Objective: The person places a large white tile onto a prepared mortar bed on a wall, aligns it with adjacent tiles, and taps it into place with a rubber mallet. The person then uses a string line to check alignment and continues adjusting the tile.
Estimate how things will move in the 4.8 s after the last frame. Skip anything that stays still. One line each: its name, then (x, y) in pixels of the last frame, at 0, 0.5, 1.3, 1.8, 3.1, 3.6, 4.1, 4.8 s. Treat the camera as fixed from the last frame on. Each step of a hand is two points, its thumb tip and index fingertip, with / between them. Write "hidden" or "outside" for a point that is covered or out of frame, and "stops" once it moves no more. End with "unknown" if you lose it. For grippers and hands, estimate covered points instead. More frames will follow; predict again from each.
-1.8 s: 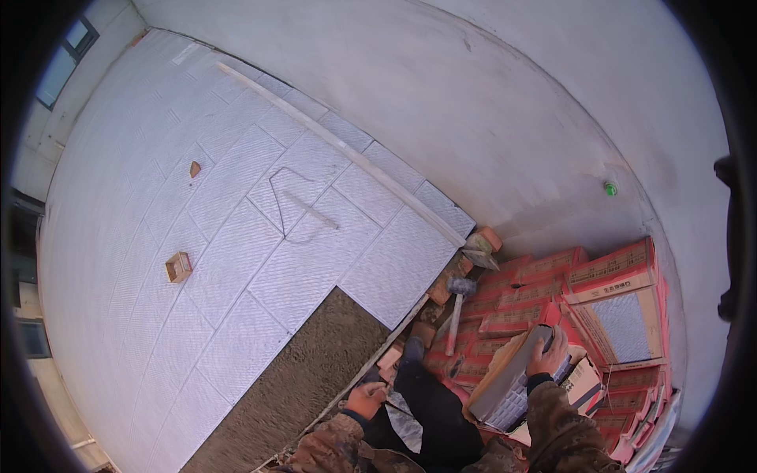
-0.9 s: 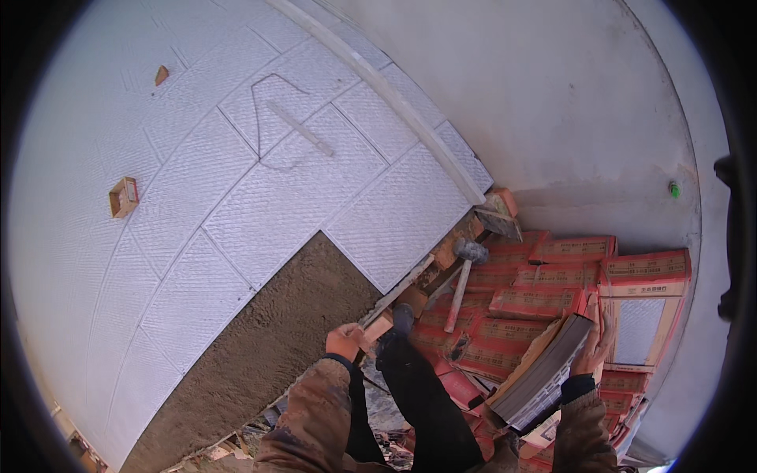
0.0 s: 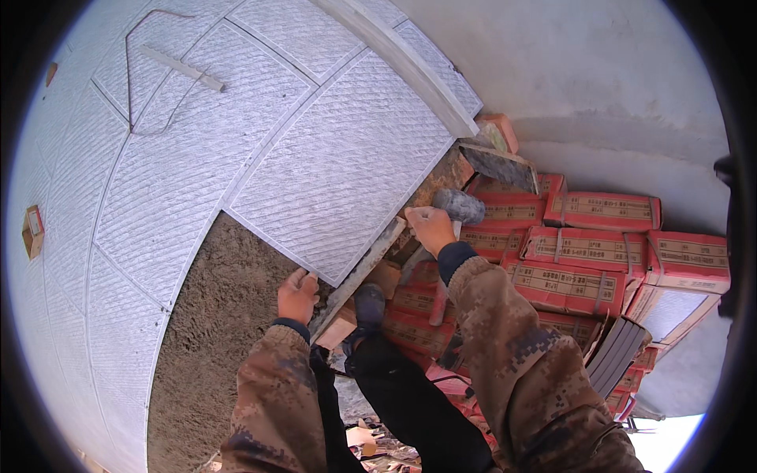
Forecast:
rubber mallet with wooden handle: (455, 221) (455, 221) (461, 221) (383, 241) (370, 262) (348, 236) (342, 202) (342, 211)
left hand: (313, 273)/(306, 269) (312, 269)/(312, 269) (306, 261)/(299, 262) (309, 259)/(312, 266) (318, 260)/(317, 262) (281, 289)/(283, 283) (254, 393)/(260, 392) (273, 456)/(278, 452)
right hand: (407, 211)/(410, 216) (371, 243)/(379, 248) (446, 251)/(448, 258) (392, 292)/(388, 282) (405, 300)/(405, 296) (386, 274)/(383, 243) (380, 238)/(378, 208) (508, 365)/(508, 342)

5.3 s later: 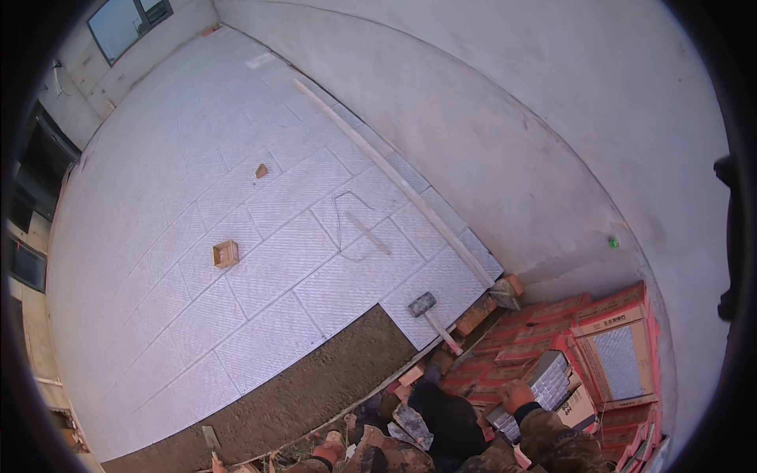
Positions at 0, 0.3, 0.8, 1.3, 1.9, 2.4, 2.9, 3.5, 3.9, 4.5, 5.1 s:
left hand: (338, 440)/(341, 441) (313, 446)/(319, 446) (319, 439)/(320, 442) (319, 364)/(315, 364) (320, 341)/(317, 342) (337, 327)/(335, 327) (379, 317)/(376, 318) (372, 320)/(370, 323) (367, 320)/(365, 322) (374, 302)/(372, 304) (376, 301)/(373, 301)
right hand: (503, 392)/(505, 390) (507, 398)/(508, 393) (519, 396)/(525, 385) (535, 393)/(538, 389) (541, 404)/(547, 401) (539, 409)/(543, 406) (537, 409)/(542, 408) (433, 359)/(430, 356) (412, 346)/(415, 347) (411, 349)/(411, 348) (413, 350)/(401, 345)

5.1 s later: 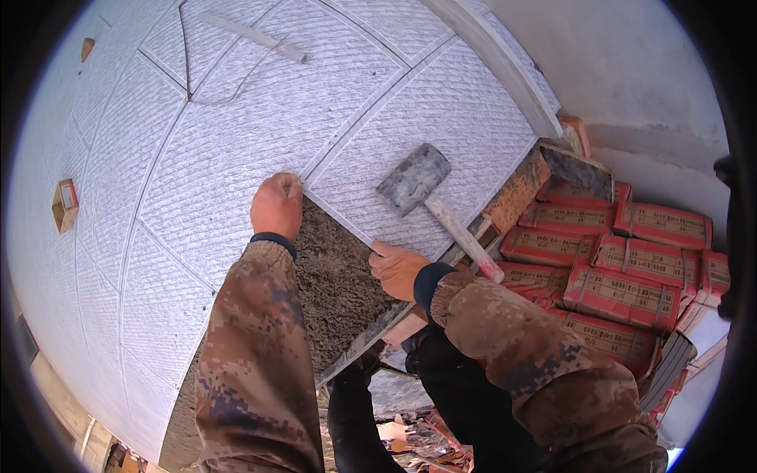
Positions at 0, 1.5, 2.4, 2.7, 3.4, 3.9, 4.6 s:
right hand: (397, 257)/(372, 251) (390, 271)/(392, 273) (390, 274)/(394, 276) (390, 274)/(394, 277) (378, 263)/(386, 255) (381, 272)/(386, 264) (394, 288)/(398, 290)

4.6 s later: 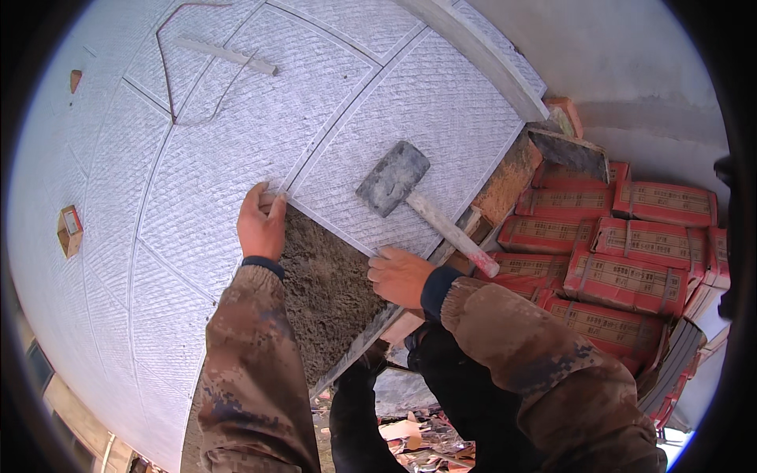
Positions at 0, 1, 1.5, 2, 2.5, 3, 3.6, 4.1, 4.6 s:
left hand: (281, 198)/(271, 192) (347, 422)/(342, 415) (353, 445)/(346, 434) (340, 445)/(334, 432) (363, 413)/(353, 399) (386, 315)/(369, 303) (386, 272)/(364, 262) (370, 258)/(367, 260) (363, 254)/(364, 256)
right hand: (388, 287)/(392, 289) (438, 354)/(434, 340) (570, 449)/(572, 431) (625, 418)/(635, 408) (634, 403)/(642, 394) (636, 411)/(639, 400) (632, 422)/(631, 416) (624, 427)/(627, 421) (629, 426)/(628, 422)

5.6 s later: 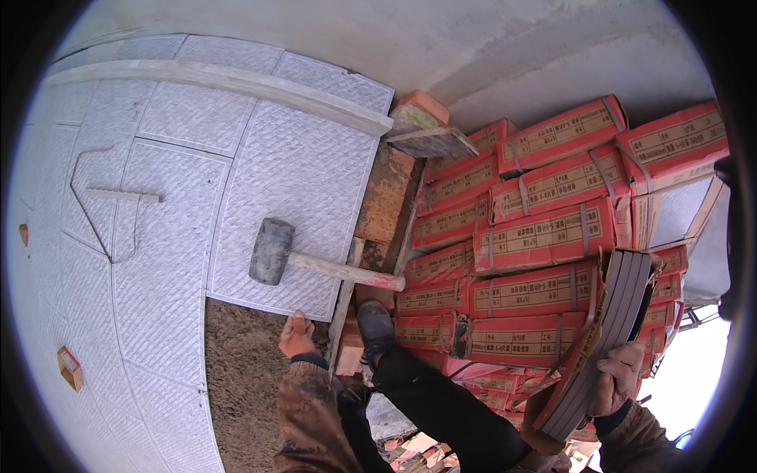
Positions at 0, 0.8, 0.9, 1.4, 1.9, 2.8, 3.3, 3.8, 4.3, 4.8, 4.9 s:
left hand: (295, 312)/(295, 311) (296, 306)/(298, 307) (296, 305)/(297, 306) (295, 311)/(294, 308) (319, 440)/(320, 436) outside/(339, 471) outside outside outside outside outside
right hand: (604, 376)/(604, 371) (607, 371)/(606, 365) (607, 371)/(606, 365) (605, 373)/(603, 365) (598, 364)/(598, 355) (595, 353)/(591, 342) (594, 349)/(591, 342) (592, 347)/(589, 340) (592, 347)/(589, 342) (588, 354)/(589, 348) (585, 353)/(587, 348)

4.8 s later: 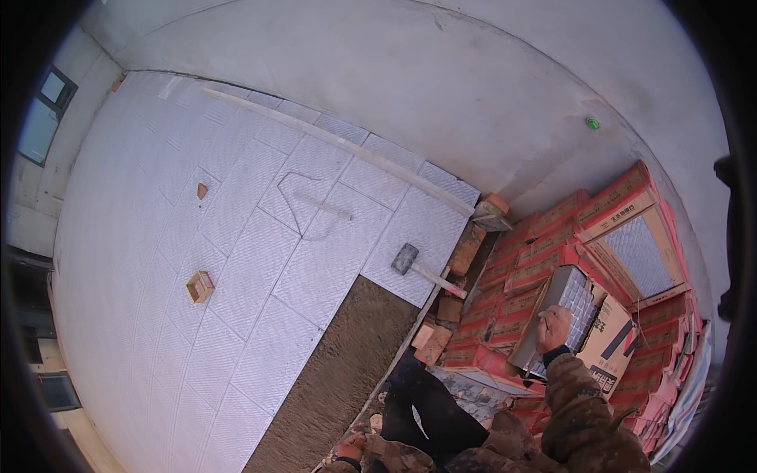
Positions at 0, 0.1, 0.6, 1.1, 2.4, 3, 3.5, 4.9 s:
left hand: (361, 435)/(363, 433) (359, 434)/(360, 433) (349, 433)/(352, 429) (352, 446)/(355, 444) (342, 432)/(342, 430) (310, 393)/(296, 390) (285, 372)/(267, 372) unknown
right hand: (544, 321)/(544, 316) (543, 321)/(543, 317) (540, 320)/(540, 316) (542, 315)/(542, 312) (441, 350)/(444, 345) (364, 343)/(365, 337) (270, 314)/(265, 304) (250, 300)/(249, 300)

